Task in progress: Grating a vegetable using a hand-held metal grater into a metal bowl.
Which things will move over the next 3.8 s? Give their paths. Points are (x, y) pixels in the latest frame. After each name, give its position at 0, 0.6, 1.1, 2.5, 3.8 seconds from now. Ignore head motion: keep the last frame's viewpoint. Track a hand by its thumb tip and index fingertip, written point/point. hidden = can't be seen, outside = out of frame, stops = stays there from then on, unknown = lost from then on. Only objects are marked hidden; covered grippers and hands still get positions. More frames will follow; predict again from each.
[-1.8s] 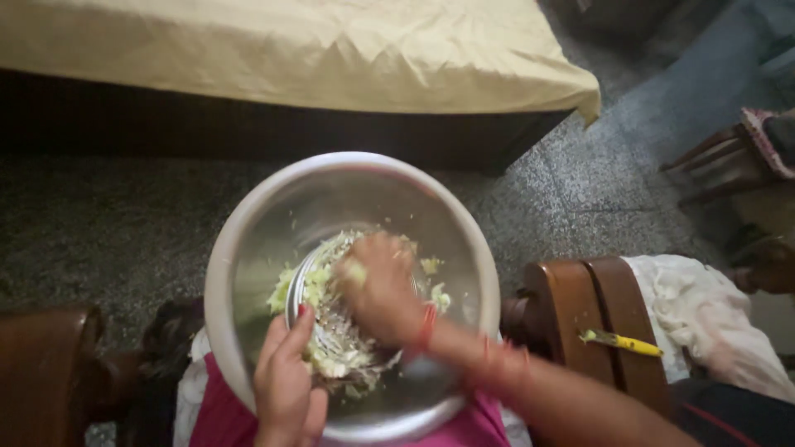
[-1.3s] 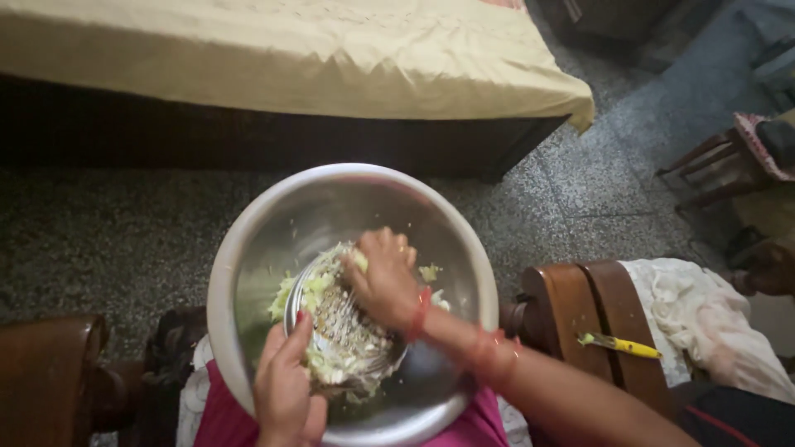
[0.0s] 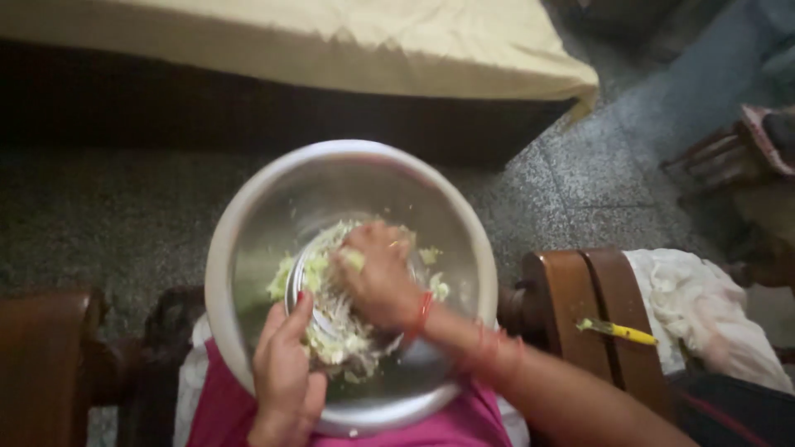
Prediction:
pale green vegetable chunk: (358, 261) (338, 304) (360, 256) (407, 249) (360, 294)
right hand: (338, 262)/(348, 254) (322, 291)/(331, 283) (338, 259)/(352, 254) (431, 217)/(399, 215) (341, 285)/(363, 258)

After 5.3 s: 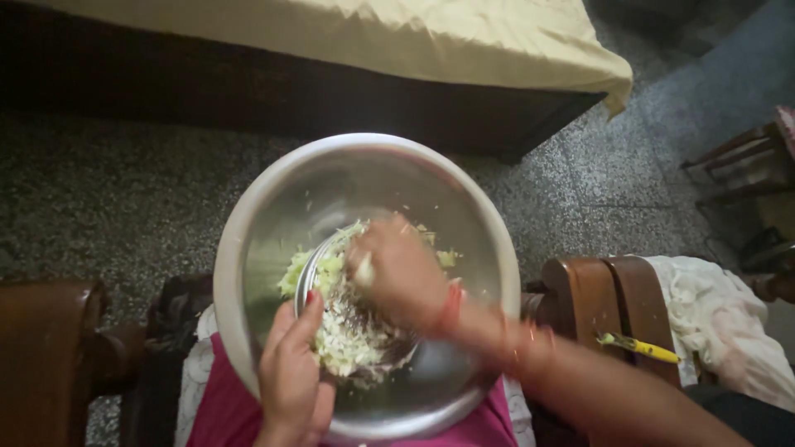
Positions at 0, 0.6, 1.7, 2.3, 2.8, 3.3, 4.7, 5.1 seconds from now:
pale green vegetable chunk: (368, 268) (376, 266) (370, 270) (362, 275) (369, 254) (378, 268) (382, 295) (399, 267)
left hand: (309, 299)/(325, 285) (310, 298)/(326, 284) (310, 300)/(322, 287) (303, 299)/(317, 287) (305, 295)/(321, 279) (302, 296)/(318, 276) (303, 294)/(316, 274) (298, 302)/(309, 287)
right hand: (359, 265)/(361, 264) (363, 272)/(368, 263) (356, 279)/(351, 263) (343, 268)/(342, 237) (354, 242)/(364, 217) (399, 249)/(391, 225) (401, 291)/(373, 277) (397, 282)/(386, 260)

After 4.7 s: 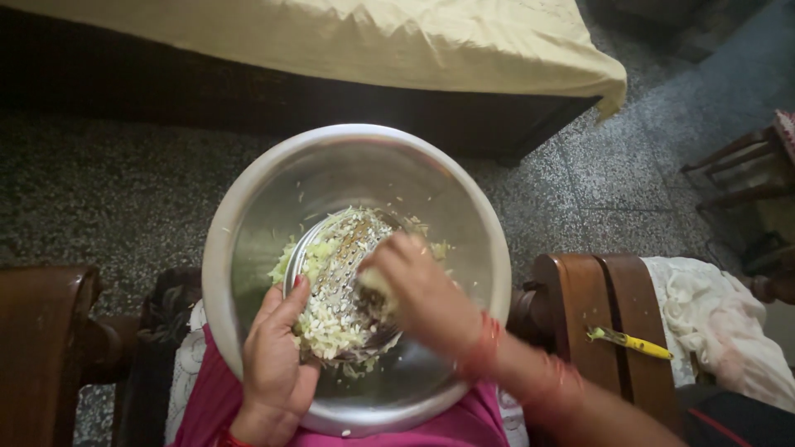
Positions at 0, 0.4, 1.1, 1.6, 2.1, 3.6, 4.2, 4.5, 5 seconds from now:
round metal grater: (349, 284) (351, 290) (359, 274) (359, 274) (359, 274) (359, 274) (359, 274) (359, 274) (367, 279)
pale green vegetable chunk: (376, 283) (393, 256) (368, 264) (315, 273) outside hidden hidden hidden hidden
left hand: (298, 281)/(312, 262) (293, 289)/(304, 275) (373, 284)/(362, 228) (314, 298)/(312, 251) outside (295, 251)/(282, 218) (309, 254)/(296, 240) (309, 251)/(290, 239) (323, 232)/(336, 233)
right hand: (395, 280)/(368, 266) (391, 271)/(381, 249) (400, 284)/(368, 235) (354, 243)/(314, 223) outside (332, 354)/(306, 324) (423, 311)/(415, 300) (470, 288)/(445, 285) (383, 226)/(392, 198)

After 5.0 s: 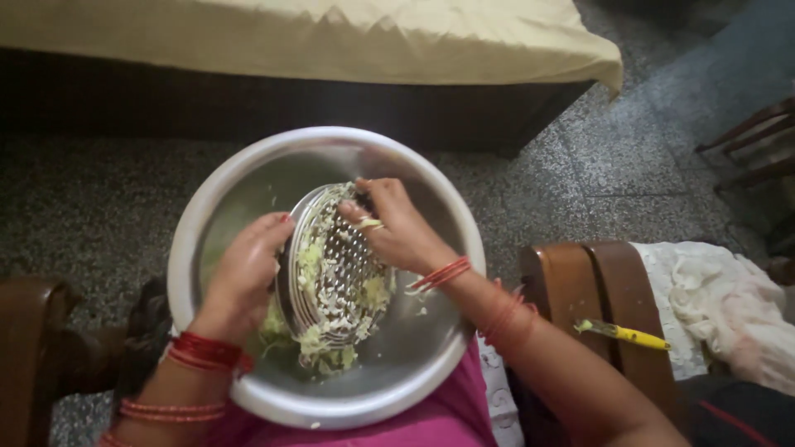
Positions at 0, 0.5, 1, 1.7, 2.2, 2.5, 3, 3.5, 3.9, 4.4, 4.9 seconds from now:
round metal grater: (338, 266) (324, 229) (320, 221) (329, 261) (313, 221) (268, 181) (321, 211) (290, 207) (304, 224) (381, 224) (342, 240)
left hand: (288, 221)/(304, 222) (259, 199)/(281, 193) (228, 196)/(250, 182) (245, 214)/(272, 207) (205, 210)/(232, 195) (155, 192)/(184, 171) (236, 201)/(256, 184) (194, 189)/(225, 174) (185, 193)/(207, 181) (295, 228)/(290, 175) (273, 211)/(305, 203)
right hand: (345, 211)/(358, 184) (323, 317)/(332, 300) (389, 197)/(371, 170) (336, 187)/(334, 157) (386, 206)/(390, 202) (379, 289)/(389, 289) (355, 165)/(335, 135) (289, 315)/(286, 301) (391, 254)/(388, 240) (432, 201)/(424, 184) (360, 208)/(334, 180)

